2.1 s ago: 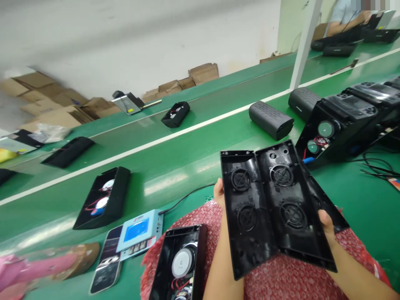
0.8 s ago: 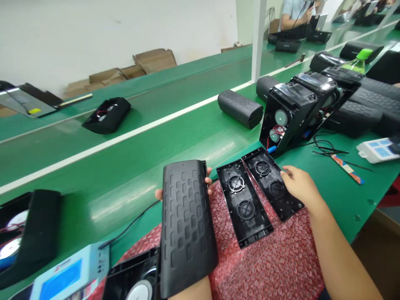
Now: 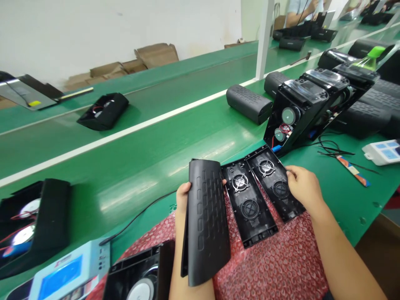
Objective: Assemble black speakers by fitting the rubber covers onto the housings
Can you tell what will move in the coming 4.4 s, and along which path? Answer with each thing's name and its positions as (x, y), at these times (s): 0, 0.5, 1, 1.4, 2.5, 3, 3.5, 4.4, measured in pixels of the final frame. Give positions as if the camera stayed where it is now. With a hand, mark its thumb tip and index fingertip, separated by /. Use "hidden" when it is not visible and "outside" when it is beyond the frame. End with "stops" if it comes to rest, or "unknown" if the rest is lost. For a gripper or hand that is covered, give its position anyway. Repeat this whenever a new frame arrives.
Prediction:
black textured speaker cover: (186, 233) (225, 212) (240, 230) (253, 221) (254, 215) stops
black textured speaker cover: (208, 220) (246, 212) (284, 182) (279, 192) (284, 193) stops
black textured speaker cover: (274, 182) (284, 183) hidden hidden hidden hidden hidden hidden
black speaker housing with drivers: (141, 277) (141, 277) (141, 277) (141, 277) (141, 277) (141, 277) (141, 277) outside
black speaker housing with drivers: (33, 225) (33, 225) (33, 225) (33, 225) hidden hidden hidden outside
left hand: (190, 183)/(220, 179) (219, 170)/(213, 159) (245, 178)/(207, 161) (250, 172)/(221, 164) unknown
right hand: (290, 173)/(284, 169) (260, 209)/(252, 181) (275, 194)/(286, 163) (272, 194)/(277, 173) unknown

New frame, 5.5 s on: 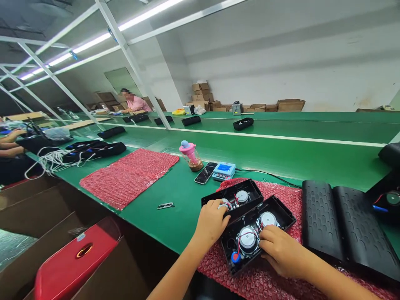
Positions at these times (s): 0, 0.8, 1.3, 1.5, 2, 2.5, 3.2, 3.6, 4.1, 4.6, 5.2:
right hand: (264, 255)/(263, 257) (267, 255)/(262, 255) (267, 255)/(263, 256) (267, 255)/(263, 256) (267, 256)/(262, 255) (267, 257)/(262, 255) (267, 257)/(262, 255) (267, 256)/(262, 255) (307, 213)/(318, 206) (305, 209)/(326, 192) (336, 199)/(296, 199)

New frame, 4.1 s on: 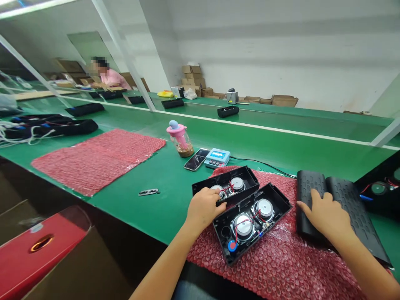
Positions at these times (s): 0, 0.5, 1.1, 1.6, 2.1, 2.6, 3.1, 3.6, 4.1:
black textured speaker cover: (312, 205) (314, 203) (319, 199) (272, 217) (251, 222) (252, 231) (247, 220) stops
black speaker housing with drivers: (252, 223) (252, 223) (252, 223) (252, 223) (252, 223) (252, 223) (232, 244) (232, 248) (229, 245)
left hand: (222, 203)/(219, 203) (223, 201)/(220, 203) (224, 201)/(219, 203) (224, 201)/(220, 203) (224, 202)/(220, 203) (224, 201)/(220, 202) (196, 217)/(201, 209) (234, 270)/(213, 220) (232, 266)/(212, 219)
right hand: (302, 200)/(312, 194) (302, 196)/(320, 181) (341, 183)/(297, 185) (295, 220)/(300, 195) (279, 240)/(242, 213) (260, 259)/(230, 216) (256, 248)/(227, 206) (260, 250)/(230, 210) (257, 252)/(227, 210)

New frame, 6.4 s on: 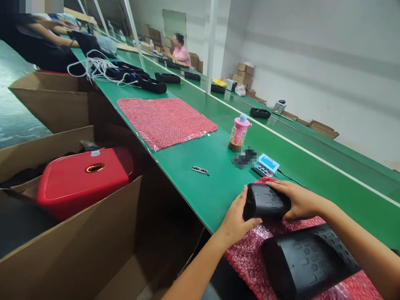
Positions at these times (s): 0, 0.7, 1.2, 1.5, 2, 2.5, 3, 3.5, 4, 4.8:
black textured speaker cover: (312, 257) (312, 257) (312, 257) (312, 257) (304, 249) (299, 242) (299, 242) (302, 244) (303, 243) (299, 242)
black textured speaker cover: (269, 200) (281, 202) (291, 206) (295, 202) (291, 193) (285, 190) stops
black speaker housing with drivers: (303, 285) (303, 285) (303, 285) (303, 285) (298, 272) (293, 265) (293, 263) (295, 264) (296, 263) (292, 262)
black speaker housing with drivers: (267, 213) (273, 217) (279, 219) (280, 215) (274, 204) (269, 199) stops
left hand: (263, 220)/(246, 186) (260, 218)/(252, 189) (291, 194)/(293, 178) (281, 210)/(283, 184) (285, 199)/(275, 179) (284, 192)/(276, 175) (287, 191)/(277, 179) stops
right hand: (286, 218)/(266, 184) (276, 218)/(267, 183) (286, 182)/(280, 175) (302, 190)/(294, 184) (343, 277)/(321, 231) (339, 263)/(313, 221) (337, 261)/(311, 220) (343, 264)/(313, 223) (344, 265)/(313, 224) (336, 265)/(312, 221)

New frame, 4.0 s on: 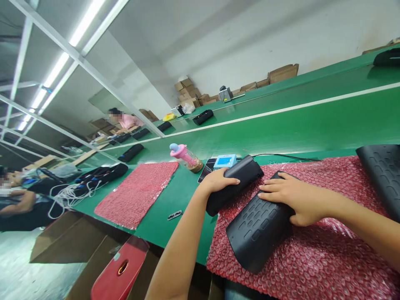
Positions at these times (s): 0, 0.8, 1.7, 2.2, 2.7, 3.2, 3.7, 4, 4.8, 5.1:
left hand: (239, 182)/(232, 172) (238, 180)/(233, 172) (233, 188)/(233, 169) (230, 189)/(233, 169) stops
right hand: (295, 217)/(259, 199) (290, 221)/(258, 197) (290, 225)/(258, 196) (284, 233)/(257, 197) (277, 228)/(258, 195) (273, 233)/(256, 196) (271, 231)/(258, 199) stops

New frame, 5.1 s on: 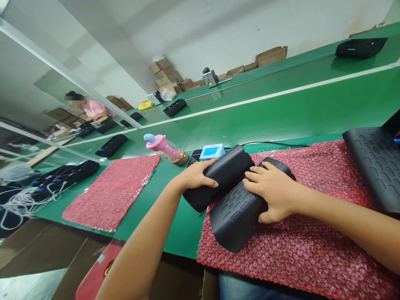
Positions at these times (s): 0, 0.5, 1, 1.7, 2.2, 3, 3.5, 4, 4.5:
black textured speaker cover: (246, 205) (246, 205) (247, 205) (246, 205) (246, 204) (247, 205) (247, 207) (245, 214) (262, 232)
black speaker housing with drivers: (252, 224) (252, 224) (252, 224) (252, 225) (252, 225) (254, 225) (253, 227) (253, 232) (271, 253)
black speaker housing with drivers: (223, 188) (223, 188) (223, 188) (223, 189) (223, 189) (226, 188) (226, 189) (216, 203) (235, 195)
left hand: (216, 183)/(219, 159) (216, 184)/(220, 159) (217, 184)/(220, 158) (221, 182)/(220, 159) (223, 181)/(221, 160) (228, 175)/(221, 160) (231, 175)/(222, 162) (228, 194)/(225, 156) (229, 200)/(230, 161)
right hand: (260, 220)/(247, 189) (259, 219)/(247, 189) (259, 219)/(247, 189) (265, 215)/(247, 186) (265, 214)/(246, 185) (273, 208)/(247, 187) (274, 208)/(252, 194) (280, 218)/(244, 186) (297, 227)/(262, 199)

